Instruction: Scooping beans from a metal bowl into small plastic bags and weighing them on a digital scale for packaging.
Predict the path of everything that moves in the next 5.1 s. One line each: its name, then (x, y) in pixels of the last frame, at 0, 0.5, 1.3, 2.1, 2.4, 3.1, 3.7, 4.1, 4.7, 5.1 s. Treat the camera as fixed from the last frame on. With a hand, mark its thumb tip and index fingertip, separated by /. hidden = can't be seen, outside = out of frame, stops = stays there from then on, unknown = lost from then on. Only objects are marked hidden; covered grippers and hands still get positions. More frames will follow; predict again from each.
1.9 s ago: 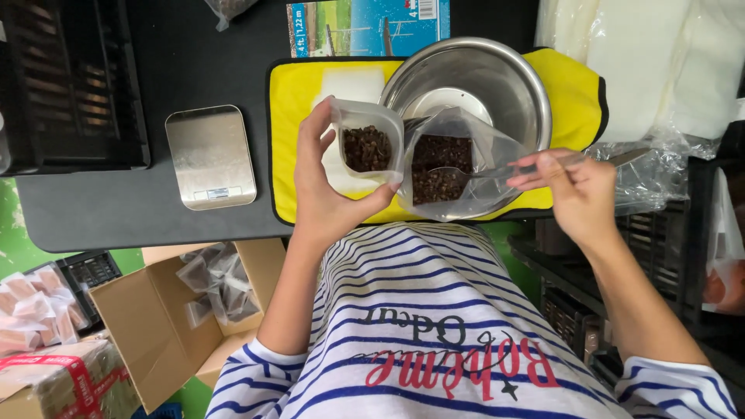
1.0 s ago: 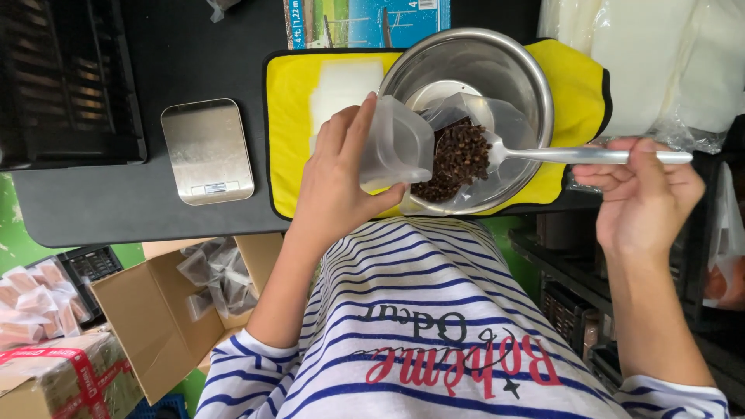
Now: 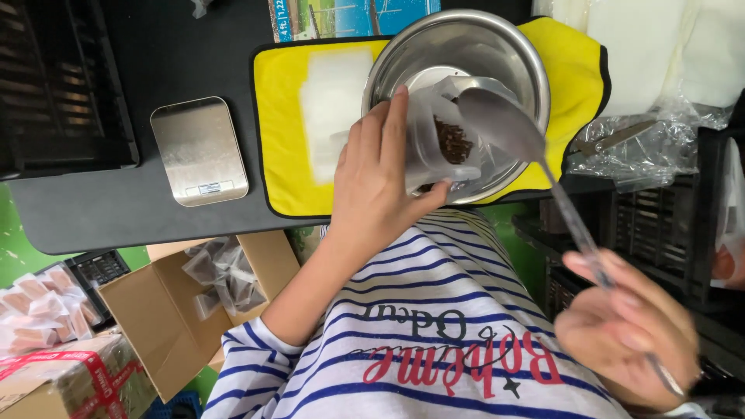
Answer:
metal spoon: (561, 204) (535, 184) (505, 178) (523, 181) (531, 179) (554, 184) (538, 177) (504, 169) (495, 169) (451, 172)
small frosted plastic pouch: (428, 140) (288, 147) (139, 153) (150, 141) (288, 170) (373, 150) (343, 145) (179, 142) (159, 149) (159, 149)
left hand: (450, 178)/(402, 94) (310, 175)/(241, 120) (171, 165)/(71, 190) (156, 142)/(111, 133) (304, 190)/(282, 90) (398, 187)/(416, 103) (350, 182)/(329, 94) (192, 158)/(132, 136) (151, 199)/(53, 235) (125, 233)/(60, 246)
right hand: (642, 321)/(637, 299) (624, 241)/(600, 223) (574, 212)/(556, 194) (598, 219)/(578, 196) (598, 218)/(573, 193) (616, 227)/(589, 203) (606, 213)/(579, 192) (573, 194)/(554, 175) (560, 195)/(538, 177) (497, 186)/(486, 177)

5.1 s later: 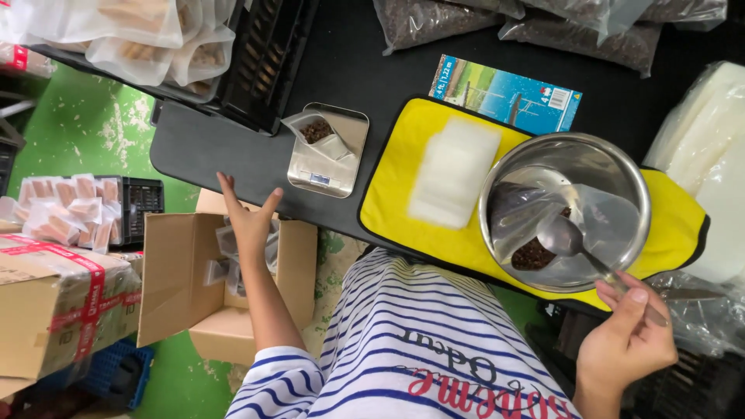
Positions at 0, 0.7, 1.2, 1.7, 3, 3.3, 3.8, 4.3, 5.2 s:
metal spoon: (595, 262) (643, 290) (412, 205) (443, 234) (598, 309) (587, 304) (578, 278) (551, 270) (547, 259)
small frosted plastic pouch: (319, 135) (316, 138) (366, 158) (371, 206) (306, 124) (306, 124) (306, 124) (311, 120) (389, 198)
left hand: (277, 188)/(217, 174) (336, 163)/(262, 114) (369, 178)/(349, 120) (365, 229)/(396, 167) (337, 145)/(277, 89) (298, 161)/(225, 107) (283, 166)/(218, 108) (330, 136)/(290, 88) (380, 217)/(396, 182)
right hand: (645, 289)/(622, 278) (631, 387)/(620, 367) (400, 237)/(394, 229) (484, 240)/(463, 237) (566, 361)/(577, 344) (574, 370)/(587, 342) (587, 326)/(582, 310) (587, 315)/(608, 332) (418, 207)/(434, 174)

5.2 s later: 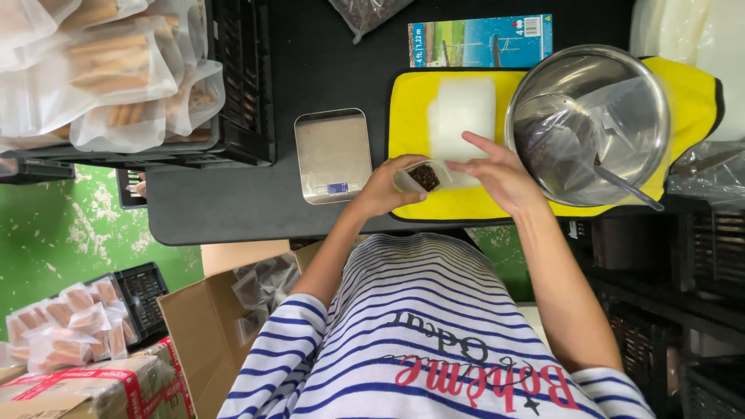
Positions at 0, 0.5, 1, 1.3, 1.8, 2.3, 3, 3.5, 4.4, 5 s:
small frosted plastic pouch: (425, 177) (428, 178) (420, 201) (388, 221) (255, 311) hidden hidden hidden hidden hidden
small frosted plastic pouch: hidden hidden hidden hidden hidden (458, 138) (464, 182) (393, 192) (385, 172) (470, 167)
left hand: (426, 198)/(428, 159) (434, 179)/(437, 170) (422, 186)/(425, 189) (375, 225)/(376, 232) (247, 323)/(247, 318) (439, 178)/(440, 170) (461, 196)/(464, 196) (431, 222)/(428, 221) (410, 212)/(397, 217) (440, 161)/(438, 124)
right hand: (466, 171)/(465, 135) (449, 175)/(450, 177) (429, 185)/(433, 187) (422, 200)/(420, 204) (375, 228)/(378, 224) (455, 222)/(457, 219) (465, 219)/(463, 206) (411, 250)/(411, 224) (429, 219)/(420, 201) (477, 205)/(495, 163)

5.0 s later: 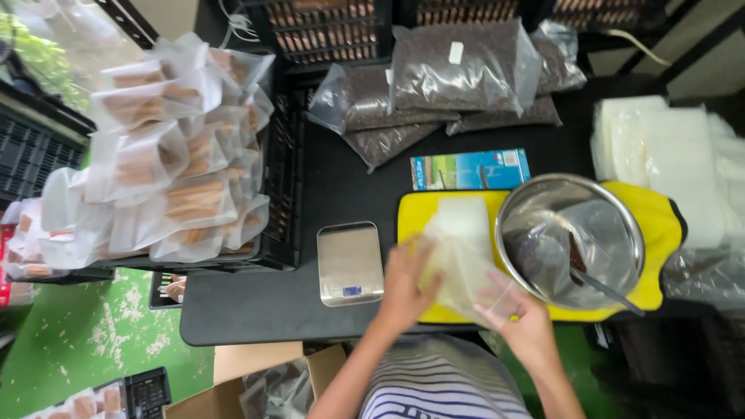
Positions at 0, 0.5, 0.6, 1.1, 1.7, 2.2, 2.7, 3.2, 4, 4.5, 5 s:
metal spoon: (588, 280) (588, 280) (588, 280) (588, 280) (588, 280) (588, 280) (588, 280) (603, 242) (620, 269) (670, 264) (707, 249)
small frosted plastic pouch: (463, 277) (477, 261) (479, 263) (472, 272) (470, 270) (497, 284) (519, 282) (546, 284) (551, 274) (567, 261) (591, 239)
left hand: (438, 272)/(434, 243) (430, 238)/(423, 225) (432, 239)/(426, 229) (424, 239)/(412, 229) (420, 231)/(418, 238) (445, 287)/(435, 220) (528, 314)/(510, 246) (507, 243)/(535, 249) (510, 239)/(533, 244) (589, 285)/(517, 222) (590, 269)/(579, 212)
right hand: (475, 310)/(487, 273) (485, 302)/(501, 264) (485, 305)/(502, 266) (469, 310)/(492, 275) (465, 308)/(491, 275) (504, 322)/(520, 295) (650, 305)/(711, 307) (616, 235)/(603, 237) (646, 259)/(626, 258) (720, 256)/(699, 251) outside

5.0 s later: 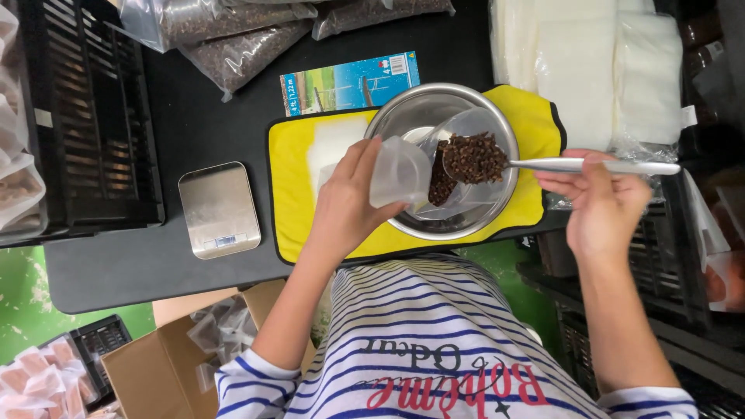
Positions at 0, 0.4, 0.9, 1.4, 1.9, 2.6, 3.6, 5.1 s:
metal spoon: (553, 165) (574, 144) (570, 176) (459, 158) (479, 162) (534, 168) (445, 158) (519, 174)
small frosted plastic pouch: (390, 175) (410, 172) (399, 153) (378, 183) (378, 189) (359, 179) (362, 165) (356, 179)
left hand: (405, 206)/(383, 140) (435, 210)/(415, 126) (422, 192)/(386, 114) (416, 214)/(353, 150) (414, 220)/(350, 159) (386, 207)/(333, 138) (393, 197)/(333, 128) (382, 209)/(330, 144)
right hand: (586, 160)/(571, 162) (607, 128)/(577, 134) (581, 167)/(561, 158) (468, 165)/(452, 152) (488, 151)/(472, 156) (565, 159)/(551, 161) (448, 168)/(437, 165) (539, 162)/(524, 165)

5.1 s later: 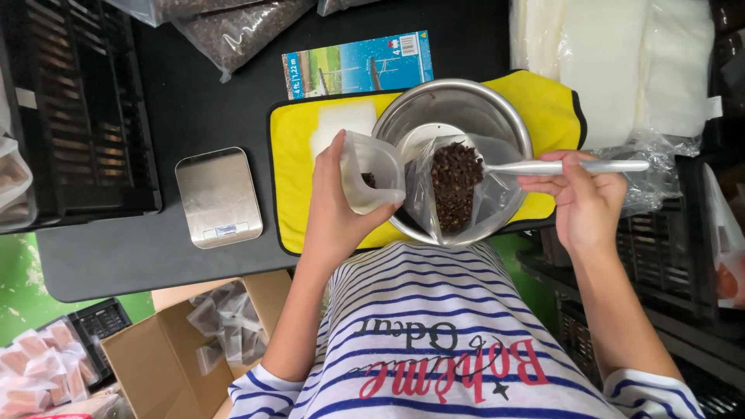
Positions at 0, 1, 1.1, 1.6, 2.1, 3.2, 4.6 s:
metal spoon: (538, 168) (546, 205) (578, 230) (459, 207) (506, 201) (595, 158) (458, 213)
small frosted plastic pouch: (371, 172) (460, 179) (450, 177) (388, 173) (381, 170) (406, 170) (179, 196)
left hand: (398, 205)/(344, 134) (469, 217)/(449, 124) (465, 217)/(436, 125) (408, 206)/(368, 133) (405, 203)/(360, 126) (430, 202)/(410, 125) (203, 182)/(135, 206)
right hand: (567, 158)/(548, 160) (561, 209)/(545, 198) (626, 265)/(596, 240) (461, 219)/(447, 207) (525, 187)/(506, 192) (642, 139)/(618, 147) (472, 222)/(458, 217)

